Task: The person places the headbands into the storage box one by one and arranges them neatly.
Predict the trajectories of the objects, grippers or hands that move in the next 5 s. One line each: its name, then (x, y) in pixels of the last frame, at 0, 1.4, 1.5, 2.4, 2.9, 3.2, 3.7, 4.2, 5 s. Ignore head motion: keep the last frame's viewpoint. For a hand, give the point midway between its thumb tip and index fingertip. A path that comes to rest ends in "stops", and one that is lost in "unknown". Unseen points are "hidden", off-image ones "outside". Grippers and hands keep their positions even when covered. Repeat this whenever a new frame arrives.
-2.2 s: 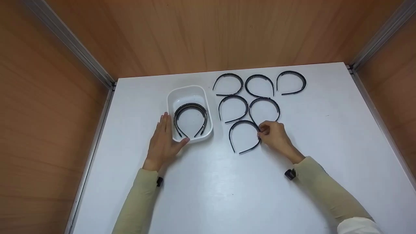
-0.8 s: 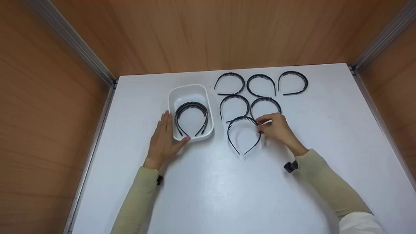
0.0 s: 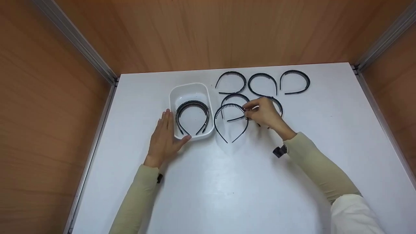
black toothed headband: (231, 122) (213, 111) (212, 110) (202, 110) (194, 112) (193, 113) stops
right hand: (241, 111) (222, 100) (221, 99) (210, 96) (201, 97) (199, 97) (197, 99) (197, 102) (199, 104)

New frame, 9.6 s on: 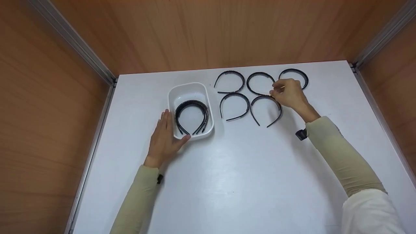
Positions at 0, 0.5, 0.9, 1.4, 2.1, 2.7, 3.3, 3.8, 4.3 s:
black toothed headband: (266, 110) (266, 110) (266, 110) (266, 110) (267, 112) (268, 111) (267, 104) (262, 101) (253, 98)
right hand: (269, 90) (276, 96) (277, 102) (276, 105) (278, 107) (279, 106) (279, 100) (274, 96) (265, 93)

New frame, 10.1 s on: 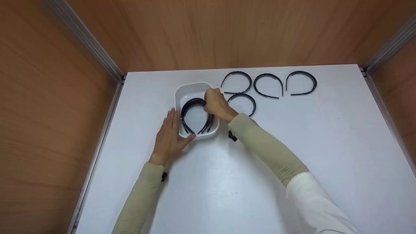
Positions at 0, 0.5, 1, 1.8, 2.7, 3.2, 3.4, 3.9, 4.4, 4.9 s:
right hand: (204, 107) (204, 105) (205, 102) (213, 96) (232, 92) (238, 93) (240, 93) (244, 93) (247, 94) (250, 97)

